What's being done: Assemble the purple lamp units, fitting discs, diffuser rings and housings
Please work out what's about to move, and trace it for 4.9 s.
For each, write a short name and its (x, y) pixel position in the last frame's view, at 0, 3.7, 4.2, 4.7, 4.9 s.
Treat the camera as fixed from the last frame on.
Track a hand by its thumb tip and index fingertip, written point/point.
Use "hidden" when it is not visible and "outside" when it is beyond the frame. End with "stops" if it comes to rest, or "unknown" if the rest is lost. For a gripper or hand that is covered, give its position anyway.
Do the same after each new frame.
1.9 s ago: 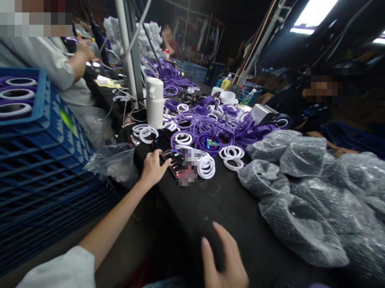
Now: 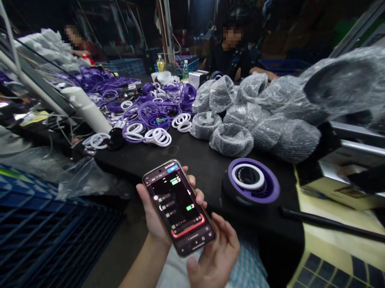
smartphone: (178, 208) hidden (207, 254) (233, 249) (235, 249)
right hand: (192, 254)/(222, 222) (229, 242)/(212, 251) (205, 278)/(212, 237) (239, 282)/(240, 240) (237, 284)/(241, 240)

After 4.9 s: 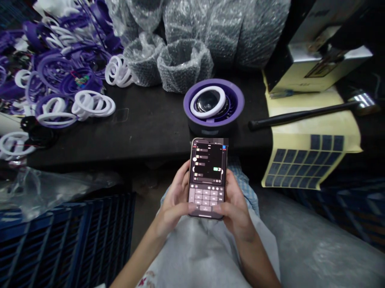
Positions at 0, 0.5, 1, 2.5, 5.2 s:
smartphone: (208, 178) (205, 177) (207, 179) (207, 182) (74, 135)
left hand: (196, 202)/(193, 161) (199, 195)/(189, 161) (196, 189)/(191, 163) (199, 190)/(192, 170) (210, 141)/(170, 76)
right hand: (214, 204)/(214, 168) (208, 207)/(210, 170) (212, 193)/(213, 170) (225, 175)/(212, 173) (280, 164)/(265, 135)

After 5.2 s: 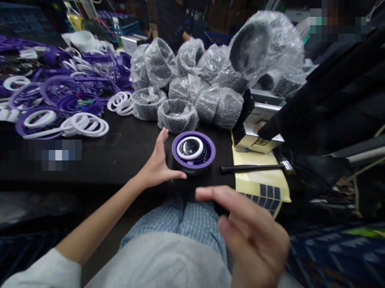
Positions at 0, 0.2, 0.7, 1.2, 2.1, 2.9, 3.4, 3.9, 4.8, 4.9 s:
purple and black lamp housing: (194, 153) (195, 152) (188, 168) (192, 164) (190, 165) (190, 165) (193, 165) (194, 166) (193, 179) (194, 185)
white diffuser ring: (190, 148) (191, 148) (187, 166) (204, 152) (206, 191) (191, 215) (195, 157) (193, 160) (191, 175) (192, 182)
left hand: (188, 180)/(166, 129) (199, 175)/(170, 130) (200, 192)/(163, 153) (199, 189)/(171, 147) (205, 208)/(207, 218) (192, 190)/(196, 198) (181, 130)/(186, 135) (185, 134)/(189, 139) (190, 160)/(188, 162) (190, 163)/(188, 167)
right hand: (219, 210)/(211, 193) (214, 162)/(215, 148) (189, 181)/(179, 159) (205, 154)/(199, 135) (208, 216)/(220, 164) (192, 244)/(202, 193) (190, 169)/(201, 150) (194, 173)/(195, 148) (200, 163)/(203, 149) (210, 165)/(217, 157)

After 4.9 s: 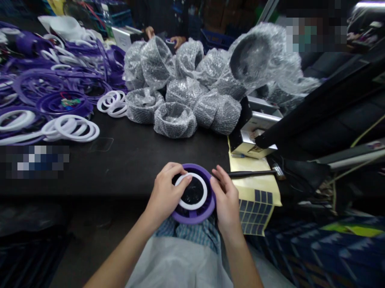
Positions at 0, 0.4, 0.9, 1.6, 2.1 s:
purple and black lamp housing: (192, 194) (193, 205) (187, 205) (190, 194) (192, 190)
white diffuser ring: (191, 191) (192, 202) (188, 202) (190, 192) (191, 185)
left hand: (190, 173)/(188, 177) (190, 185)/(190, 186) (182, 190)/(172, 174) (186, 191)/(178, 167) (188, 190)/(180, 164)
right hand: (210, 175)/(215, 164) (206, 190)/(212, 180) (204, 193)/(211, 183) (199, 195)/(217, 180) (197, 192)/(214, 172)

